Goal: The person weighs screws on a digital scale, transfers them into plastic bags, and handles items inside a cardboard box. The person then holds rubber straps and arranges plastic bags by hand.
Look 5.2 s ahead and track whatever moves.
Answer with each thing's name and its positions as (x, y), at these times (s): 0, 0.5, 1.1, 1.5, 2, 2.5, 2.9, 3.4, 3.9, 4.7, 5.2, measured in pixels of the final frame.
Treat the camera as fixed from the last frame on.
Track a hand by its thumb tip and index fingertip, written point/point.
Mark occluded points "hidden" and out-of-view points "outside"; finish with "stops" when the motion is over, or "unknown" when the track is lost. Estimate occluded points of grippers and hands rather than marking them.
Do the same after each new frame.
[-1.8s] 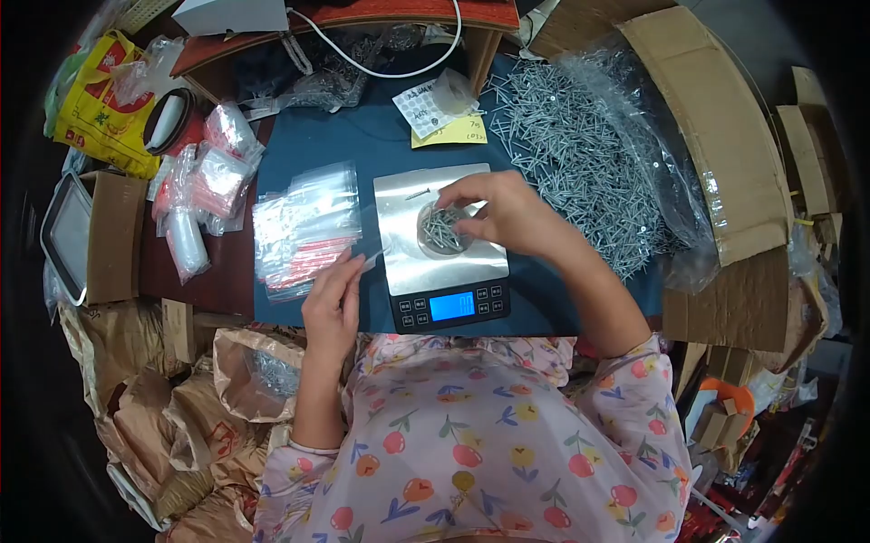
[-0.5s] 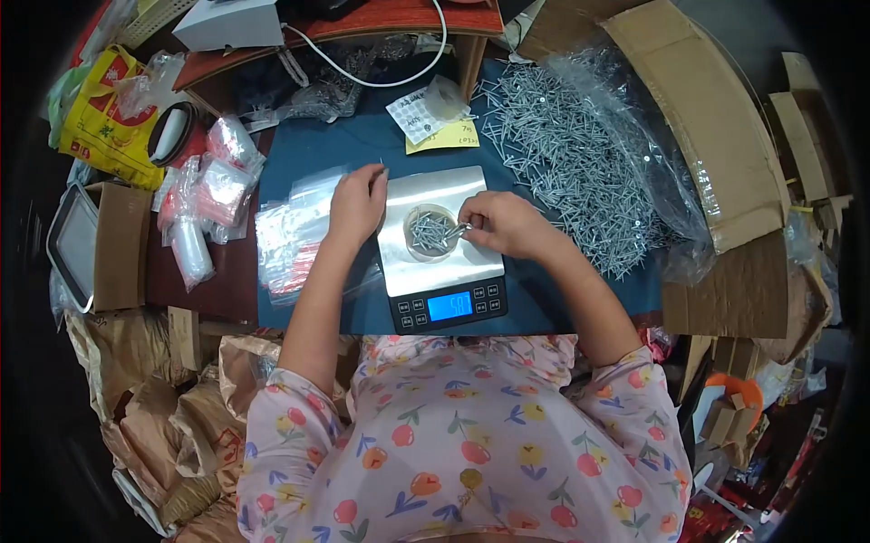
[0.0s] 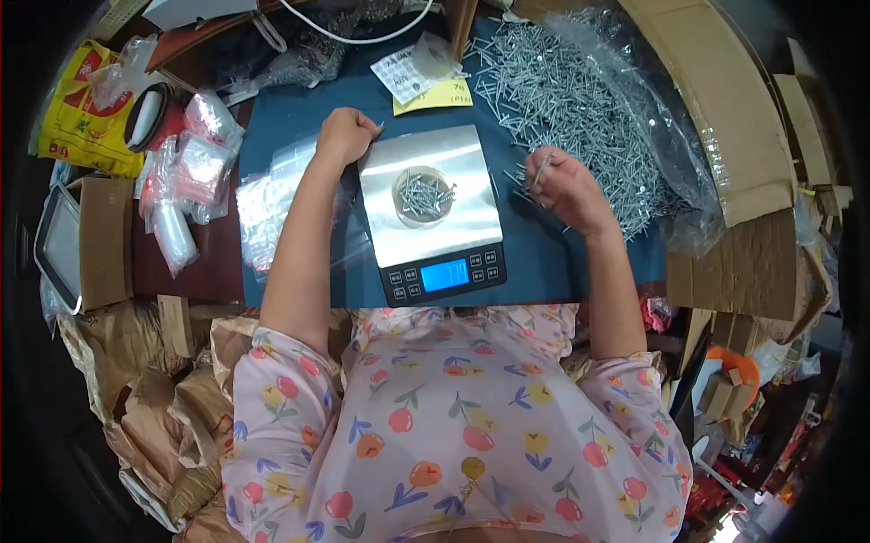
small translucent cup: (423, 195) (423, 195) (423, 195) (423, 195) (423, 195) (423, 195) (423, 195) (423, 195) (423, 195) (425, 195) (421, 235)
small clear zip bag: (352, 248) (352, 248) (352, 248) (348, 233) (353, 220) (416, 273) (422, 267) (416, 253) (394, 254) (376, 253) (393, 255)
pinch of silver screws: (541, 170) (494, 178) (530, 152) (424, 174) hidden hidden hidden hidden hidden hidden hidden
single silver screw: (381, 126) (450, 180) hidden hidden hidden hidden hidden hidden hidden hidden hidden
left hand: (378, 130)/(366, 132) (471, 194)/(471, 181) (345, 263)/(341, 245) (343, 262)/(346, 247) (336, 250)/(349, 224) (431, 280)/(419, 264) (428, 283)/(400, 265) (398, 297)/(380, 308) (381, 291)/(366, 298) (370, 271)/(368, 269) (411, 267)/(420, 254)
right hand: (544, 168)/(535, 165) (499, 146)/(476, 172) (518, 155)/(503, 153) (428, 178)/(412, 155) (459, 194)/(446, 157) (437, 245)/(441, 243) (441, 249)/(445, 247) (557, 132)/(544, 172) (565, 122)/(562, 172) (430, 226)/(434, 161) (439, 251)/(398, 217)

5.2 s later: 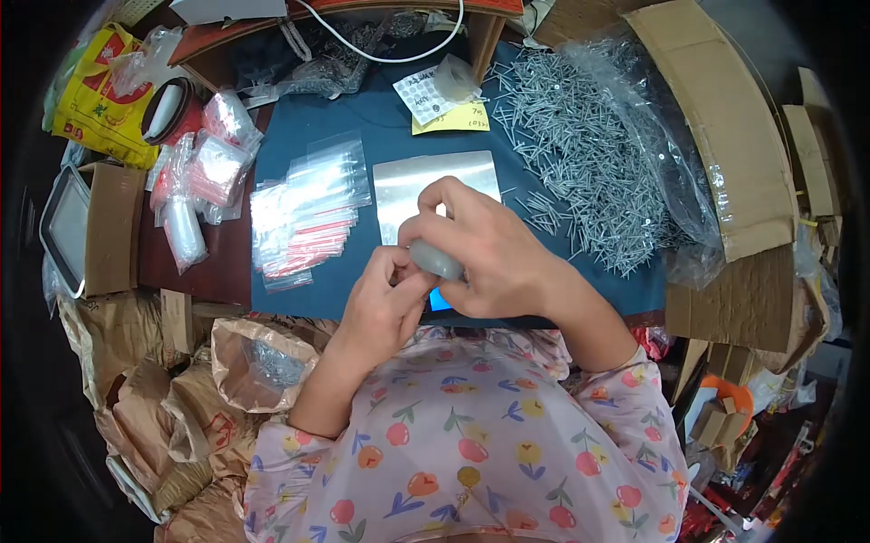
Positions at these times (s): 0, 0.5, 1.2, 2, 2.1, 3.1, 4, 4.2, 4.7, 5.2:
small translucent cup: (435, 258) (447, 216) stops
small clear zip bag: (406, 276) (411, 263) (400, 353) (281, 405) (262, 392) hidden hidden hidden hidden hidden
left hand: (423, 287)/(433, 276) (384, 284)/(389, 281) (417, 357)/(417, 347) (261, 403)/(245, 407) (246, 406)/(237, 407) (762, 411)/(754, 375) (688, 341)/(707, 268) (685, 345)/(705, 280) (681, 338)/(698, 286) (750, 403)/(745, 392)
right hand: (452, 275)/(417, 240) (460, 252)/(458, 206) (422, 363)/(443, 350) (411, 393)/(423, 377) (431, 382)/(441, 371) unknown

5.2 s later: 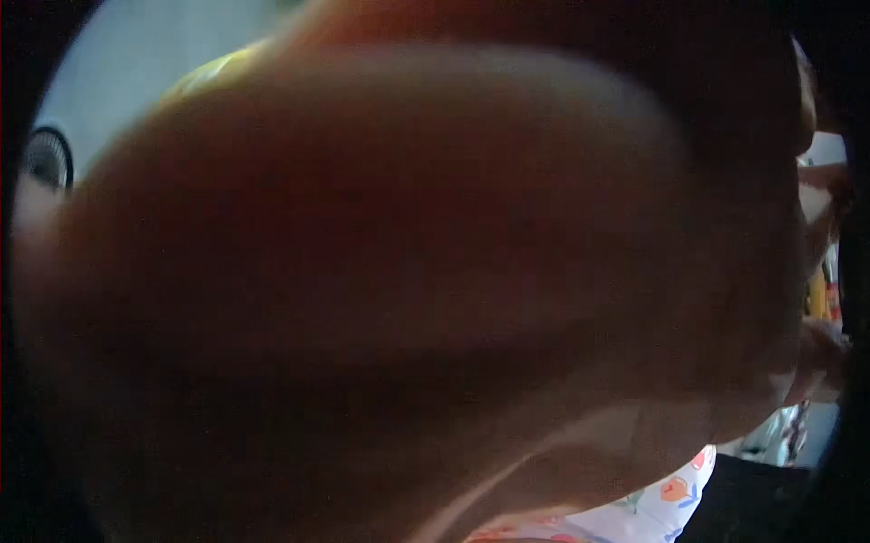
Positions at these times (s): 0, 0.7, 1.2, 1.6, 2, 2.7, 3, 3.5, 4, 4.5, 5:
small open cardboard box: hidden hidden hidden hidden hidden hidden hidden hidden (155, 447) (187, 409) (185, 408)
red mosquito coil carton: hidden hidden hidden hidden hidden hidden hidden hidden (124, 463) (164, 405) (172, 388)
left hand: (271, 234)/(331, 188) (506, 104)/(535, 111) (436, 48)/(479, 61) (323, 82)/(375, 80) (315, 77)/(365, 72) (292, 52)/(388, 18) (264, 361)/(319, 342) (174, 523)/(163, 511) (147, 496)/(131, 489) (176, 422)/(169, 395) (209, 416)/(192, 379)
right hand: (676, 187)/(673, 160) (675, 138)/(674, 124) (582, 122)/(580, 113) (500, 157)/(498, 152) (486, 158)/(483, 154) (570, 113)/(561, 106) outside (67, 419)/(65, 431) (221, 458)/(212, 455) (258, 434)/(248, 425) (251, 432)/(244, 426)

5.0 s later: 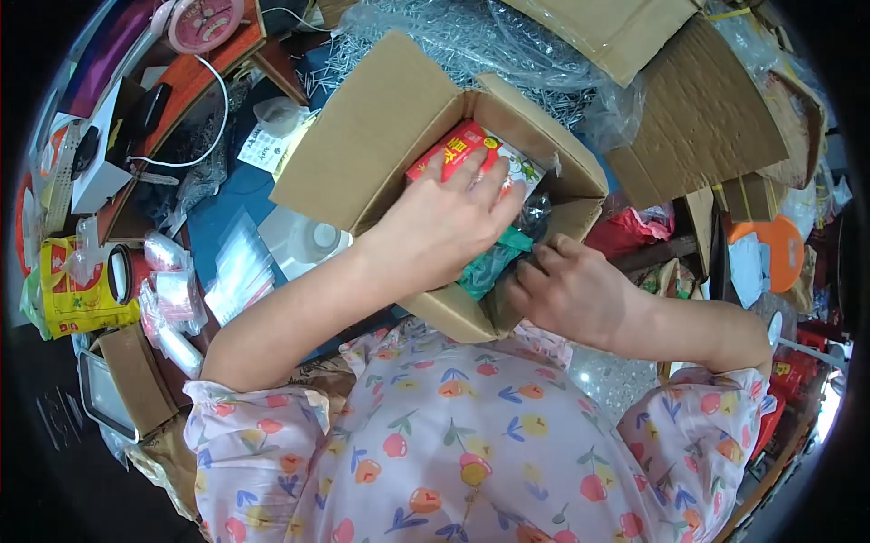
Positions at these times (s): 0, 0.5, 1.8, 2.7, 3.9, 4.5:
red mosquito coil carton: (476, 166) (508, 213) (244, 170) (239, 187) stops
black spiral coil: hidden hidden hidden (488, 275) (486, 179) (481, 154)
green plastic wrapper: (495, 262) (495, 262) (487, 251) hidden (510, 192) (503, 171)
left hand: (466, 232)/(515, 182) (457, 243)/(505, 191) (164, 240)/(159, 205) (167, 277)/(144, 239) (150, 290)/(142, 249) (152, 292)/(153, 254)
right hand: (537, 300)/(532, 287) (549, 296)/(544, 282) (492, 220)/(491, 176) (534, 314)/(525, 297) (542, 181)/(530, 169) (532, 160)/(511, 144)

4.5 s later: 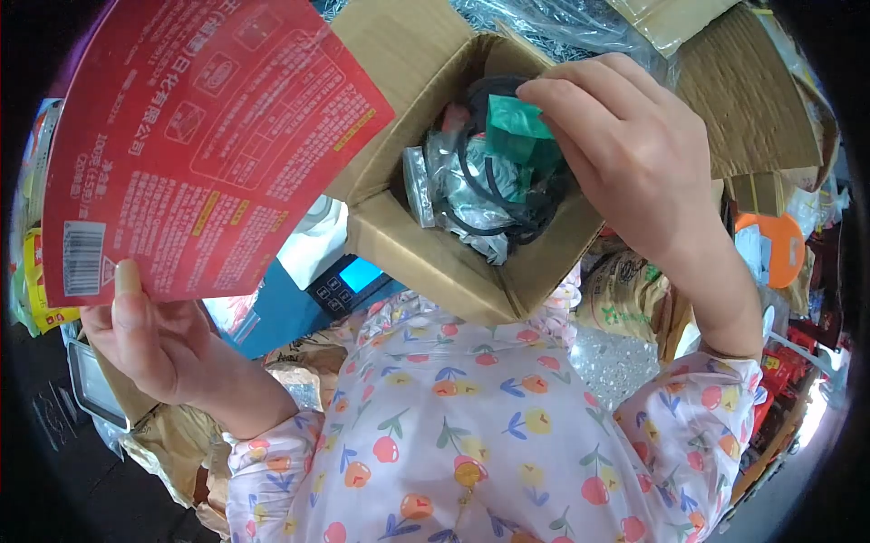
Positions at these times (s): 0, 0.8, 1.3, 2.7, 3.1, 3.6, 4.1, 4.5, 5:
small open cardboard box: (476, 176) (476, 176) (476, 176) (476, 176) (476, 176) (487, 180) (607, 263) (729, 330) (776, 279)
red mosquito coil carton: (204, 149) (176, 178) (173, 192) (500, 200) (482, 196) stops
curved black coil piece: hidden hidden hidden (612, 2) (561, 75) (230, 102) (219, 123) (284, 78) (283, 108)
left hand: (106, 286)/(104, 240) (100, 319)/(80, 267) (108, 326)/(88, 277) (497, 211)/(492, 154) (485, 98)/(471, 90) (162, 206)/(173, 206) (164, 212)/(174, 206) (223, 149)/(241, 141) (262, 104)/(280, 83)
right hand: (564, 120)/(543, 98) (563, 204)/(569, 197) (583, 114)/(583, 91) (698, 106)/(676, 104) (611, 137)/(604, 130) (597, 146)/(613, 154) (729, 249)/(735, 272) (777, 353)/(768, 375) (800, 317)/(788, 334)

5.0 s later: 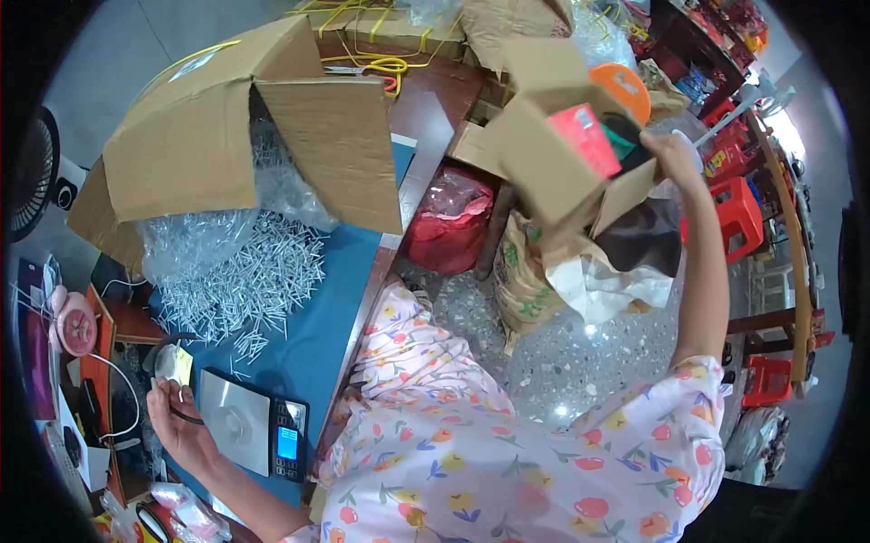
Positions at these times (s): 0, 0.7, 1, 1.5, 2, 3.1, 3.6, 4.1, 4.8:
small open cardboard box: (578, 149) (615, 141) (616, 131) (596, 130) (461, 500) hidden hidden hidden hidden
curved black coil piece: (166, 396) (176, 432) (181, 435) (191, 440) (203, 445) (144, 421) (135, 418) (144, 417) (160, 423)
left hand: (157, 400)/(156, 387) (158, 424)/(155, 410) (164, 415)/(164, 407) (183, 428)/(193, 431) (222, 471)/(227, 471) (168, 457)/(164, 453) (154, 426)/(151, 430) (155, 430)/(149, 432) (158, 433)/(148, 431)
right hand: (641, 135)/(651, 159) (642, 154)/(644, 163) (623, 149)/(615, 153) (616, 66)/(620, 63) (227, 432)/(196, 425) (144, 415)/(148, 418) (143, 417)/(145, 412) (159, 421)/(154, 406) (166, 427)/(167, 419)

